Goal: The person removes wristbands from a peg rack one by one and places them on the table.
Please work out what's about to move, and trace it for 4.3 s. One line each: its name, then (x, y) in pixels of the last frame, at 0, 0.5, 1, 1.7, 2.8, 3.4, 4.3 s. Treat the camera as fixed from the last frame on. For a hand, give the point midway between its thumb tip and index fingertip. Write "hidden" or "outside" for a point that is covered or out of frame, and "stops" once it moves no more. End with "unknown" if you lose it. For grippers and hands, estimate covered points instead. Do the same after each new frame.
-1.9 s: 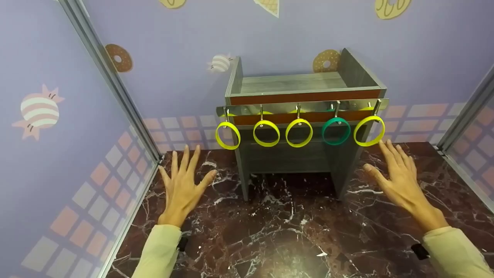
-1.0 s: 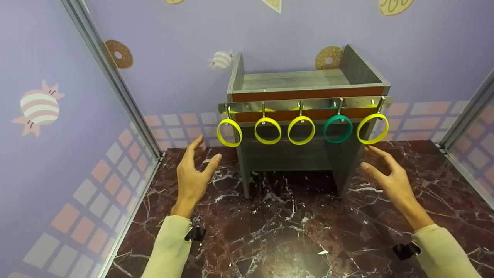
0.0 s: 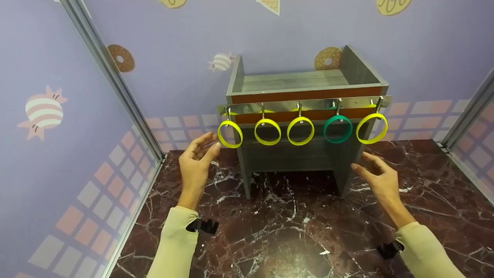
yellow wristband: (230, 134) (230, 135) (232, 135) (227, 131) (220, 165) (227, 181) (229, 191)
left hand: (214, 137) (218, 135) (218, 134) (212, 129) (207, 166) (215, 181) (218, 190)

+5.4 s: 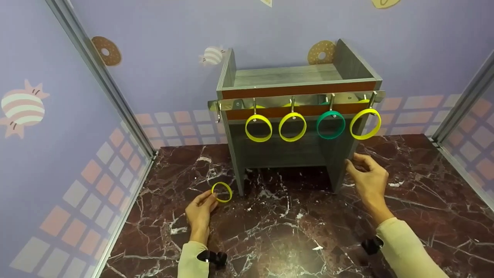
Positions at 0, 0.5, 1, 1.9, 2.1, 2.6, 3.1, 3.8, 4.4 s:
left hand: (211, 189) (212, 191) (211, 195) (221, 176) (223, 169) (232, 154) (242, 142) (246, 134) (243, 129)

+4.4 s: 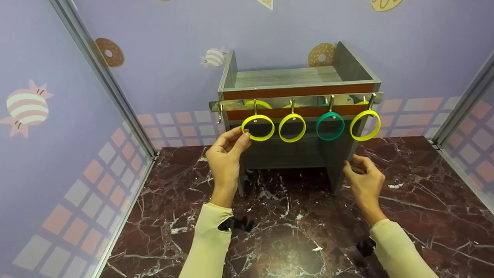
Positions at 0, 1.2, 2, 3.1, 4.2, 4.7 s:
yellow wristband: (258, 128) (233, 150) (220, 166) (202, 188) (202, 198) (201, 199)
left hand: (244, 129) (219, 154) (208, 169) (190, 189) (191, 198) (194, 191)

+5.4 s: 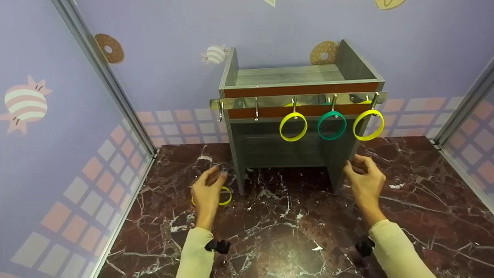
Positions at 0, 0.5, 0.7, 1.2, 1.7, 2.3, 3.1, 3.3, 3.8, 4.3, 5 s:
yellow wristband: (368, 125) (368, 125) (368, 125) (368, 125) (368, 125) (368, 125) (368, 125) (368, 125) (370, 126) (374, 124) (387, 121)
left hand: (219, 166) (231, 156) stops
right hand: (346, 157) (346, 157) (347, 157) (347, 157) (347, 157) (347, 156) (365, 138) (370, 135) (373, 130) (385, 123) (399, 121)

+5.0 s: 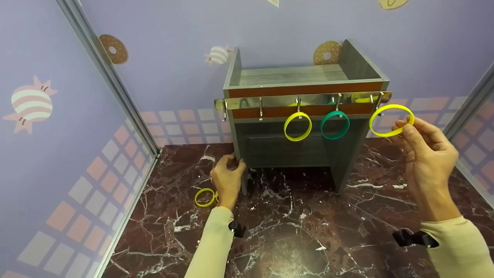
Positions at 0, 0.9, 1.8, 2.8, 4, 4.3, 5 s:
yellow wristband: (391, 120) (390, 140) (371, 168) (357, 187) (354, 195) stops
right hand: (404, 120) (401, 140) (380, 166) (363, 183) (363, 191) (365, 181) (359, 157)

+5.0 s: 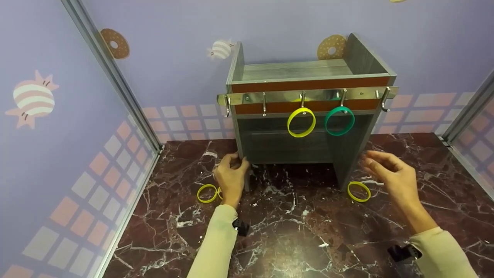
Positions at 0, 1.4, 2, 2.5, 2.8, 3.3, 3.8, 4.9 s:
green wristband: (340, 121) (339, 122) (343, 118) (351, 116) (357, 118) (370, 125) (375, 132) (388, 151)
right hand: (364, 154) (345, 126) (353, 118) (362, 117) (368, 119) (381, 127) (387, 134) (398, 152)

